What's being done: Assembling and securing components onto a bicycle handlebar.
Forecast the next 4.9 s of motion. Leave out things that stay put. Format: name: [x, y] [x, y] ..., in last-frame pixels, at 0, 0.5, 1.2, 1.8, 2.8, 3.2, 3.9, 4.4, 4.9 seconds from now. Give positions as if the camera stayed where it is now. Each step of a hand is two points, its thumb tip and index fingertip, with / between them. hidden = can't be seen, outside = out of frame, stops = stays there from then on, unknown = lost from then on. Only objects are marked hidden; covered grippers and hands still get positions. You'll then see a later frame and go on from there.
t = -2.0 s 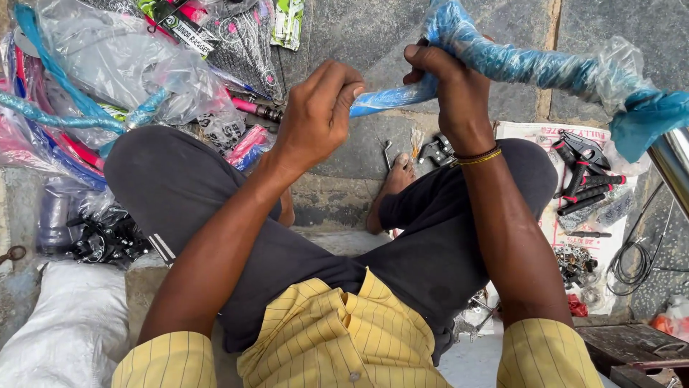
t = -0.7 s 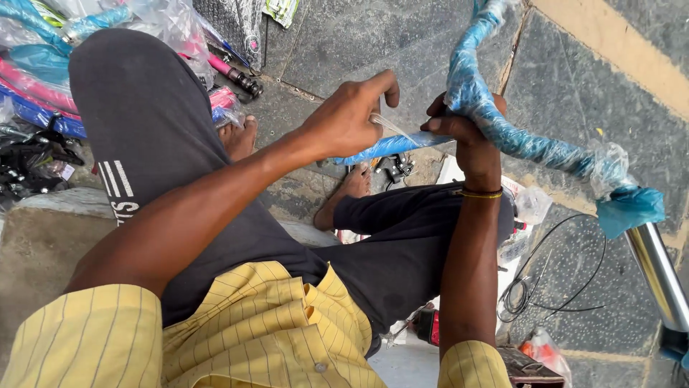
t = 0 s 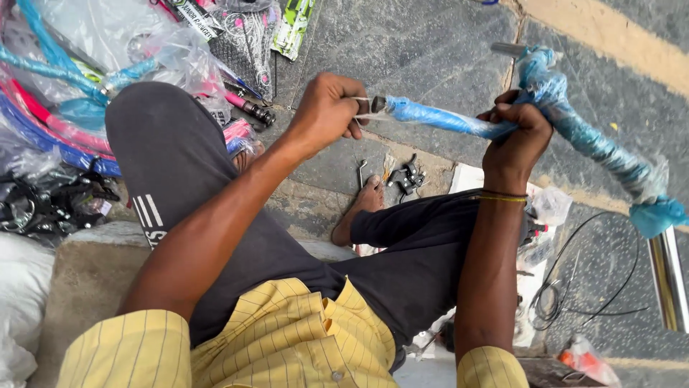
chrome handlebar wrapped in blue plastic: [547, 95] [515, 121] [555, 115] [569, 122] [562, 104] [553, 105] [501, 82] [590, 106] [569, 107]
clear plastic wrap strip: [371, 110] [424, 128] [408, 135] [386, 130] [394, 194] [447, 137] [446, 142] [358, 190] [299, 163]
blue plastic wrap strip: [441, 119] [460, 127] [450, 134] [452, 113] [443, 115] [434, 107] [353, 104] [496, 64] [460, 78]
left hand: [355, 105]/[366, 117] [348, 84]/[362, 85] [418, 158]/[438, 126] [382, 151]/[383, 154] [343, 290]/[342, 277] [465, 157]/[450, 127] [510, 180]/[476, 163] [397, 205]/[384, 176] [414, 96]/[426, 74]
right hand: [510, 109]/[505, 101] [506, 112]/[512, 107] [517, 117]/[511, 111] [528, 114]/[527, 111] [522, 109]/[519, 96] [518, 99]/[512, 90] [468, 84]/[455, 89] [564, 76]/[565, 81] [548, 79]/[539, 86]

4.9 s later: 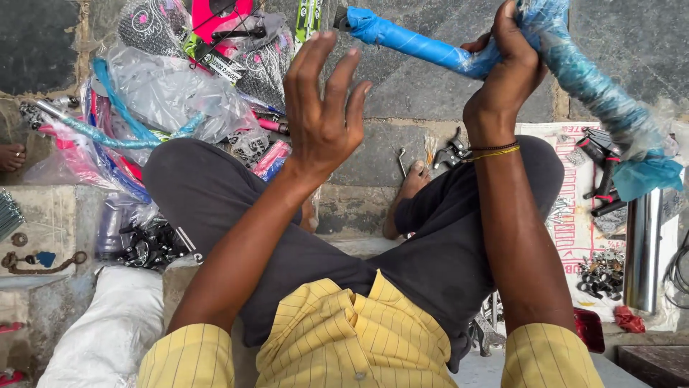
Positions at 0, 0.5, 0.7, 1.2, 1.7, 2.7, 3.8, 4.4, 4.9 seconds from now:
chrome handlebar wrapped in blue plastic: [547, 27] [540, 27] [572, 22] [549, 19] [515, 29] [533, 13] [322, 19] [294, 15] [354, 15]
blue plastic wrap strip: [415, 44] [401, 69] [424, 53] [422, 75] [348, 55] [326, 106] [439, 3] [457, 31] [379, 137]
left hand: [361, 81]/[355, 58] outside/[307, 9] [327, 100]/[318, 101] [378, 77]/[371, 59] [318, 55]/[310, 78] [376, 76]/[357, 92] outside/[337, 12] outside/[311, 2] outside
right hand: [509, 6]/[503, 18] [501, 16]/[488, 31] [535, 7]/[510, 29] [506, 14]/[501, 28] [488, 28]/[472, 37] [500, 14]/[479, 32] [422, 27]/outside [389, 85]/[400, 78] [426, 84]/[403, 115]

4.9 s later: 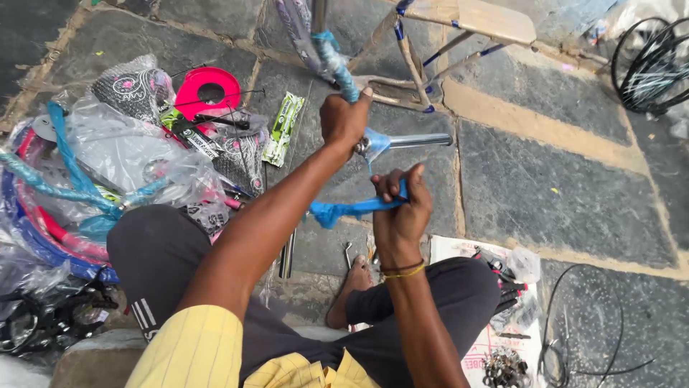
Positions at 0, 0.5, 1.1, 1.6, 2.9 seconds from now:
chrome handlebar wrapped in blue plastic: [353, 113] [283, 80] [323, 184] [303, 200] [309, 227]
blue plastic wrap strip: [355, 207] [382, 264] [352, 238] stops
black brake lever: [398, 231] [398, 231] [398, 231] [398, 231] [376, 210]
left hand: [363, 82]/[353, 101] [313, 42]/[296, 58] [335, 156]/[310, 136] [256, 205]/[249, 186] [313, 201]/[301, 191]
right hand: [425, 170]/[406, 188] [393, 277]/[412, 249] [417, 220]/[443, 228] [368, 226]/[384, 228] [389, 229]/[392, 221]

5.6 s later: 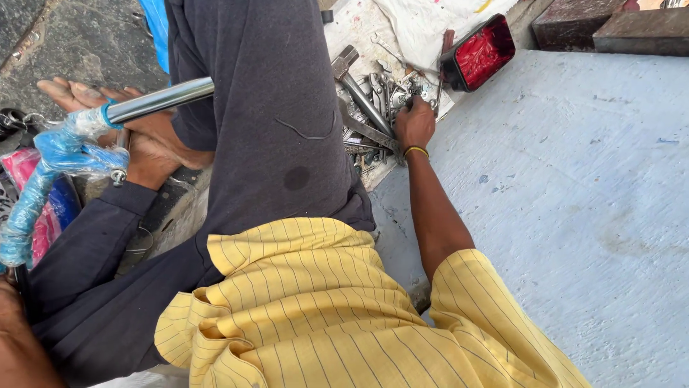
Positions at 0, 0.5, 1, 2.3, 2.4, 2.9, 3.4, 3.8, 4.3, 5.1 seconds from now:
chrome handlebar wrapped in blue plastic: hidden hidden [89, 152] [89, 152] [89, 152] [89, 152] [89, 152] [89, 152] [72, 107] [66, 131]
black brake lever: hidden hidden outside [36, 238] [40, 238] [49, 239] [54, 236] outside outside outside
metal Allen key: hidden hidden hidden [141, 223] [131, 241] [136, 235] [117, 249] [89, 187] [95, 118] [103, 24]
right hand: [405, 106]/[409, 106] [402, 88]/[416, 93] [460, 52]/[464, 34] [154, 239]/[176, 236] [146, 249]/[175, 261] [143, 249]/[150, 239] [135, 254]/[145, 254] [106, 195]/[118, 187] [139, 42]/[171, 52] [112, 55]/[144, 49]

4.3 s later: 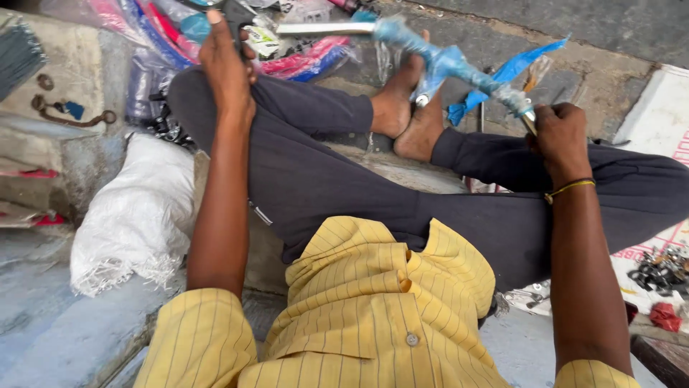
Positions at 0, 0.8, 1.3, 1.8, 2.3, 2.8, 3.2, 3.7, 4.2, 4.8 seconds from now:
chrome handlebar wrapped in blue plastic: [446, 60] [432, 65] [432, 66] [433, 72] [434, 73] [439, 67] [444, 59] [433, 67] [434, 75] [430, 74]
black brake lever: [231, 15] [261, 29] [254, 34] [259, 46] [273, 28] [295, 26] [289, 24] [282, 22] [296, 59] [301, 62]
metal Allen key: [522, 118] [559, 86] [559, 82] [559, 83] [549, 94] [552, 93] [555, 88] stops
left hand: [210, 15]/[245, 36] [247, 25]/[274, 44] [240, 37]/[270, 42] [235, 48]/[271, 63] [252, 26]/[288, 25] [271, 9]/[296, 17] [283, 15]/[296, 23] [273, 73]/[292, 33] [278, 97]/[301, 44] [286, 113]/[310, 70]
right hand: [538, 104]/[533, 123] [536, 97]/[541, 111] [539, 94]/[548, 107] [540, 94]/[548, 108] [532, 103]/[534, 120] [536, 103]/[535, 122] [537, 105]/[535, 124] [535, 99]/[540, 113] stops

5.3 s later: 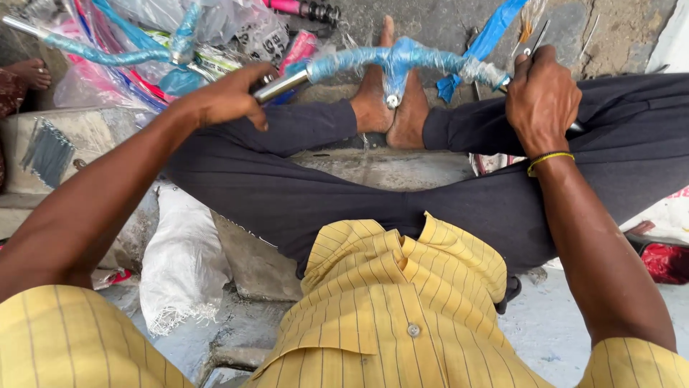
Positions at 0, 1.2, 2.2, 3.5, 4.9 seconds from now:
chrome handlebar wrapped in blue plastic: [402, 55] [398, 45] [398, 49] [398, 60] [403, 75]
black brake lever: [264, 80] [187, 40] [211, 35] [282, 44] [276, 88]
left hand: [264, 133]/[277, 85] [266, 89]/[268, 27] [292, 86]/[290, 28] [286, 109]/[293, 40] [306, 122]/[297, 75]
right hand: [520, 57]/[532, 70] [523, 56]/[534, 72] [526, 57]/[534, 73] [526, 52]/[533, 69] outside

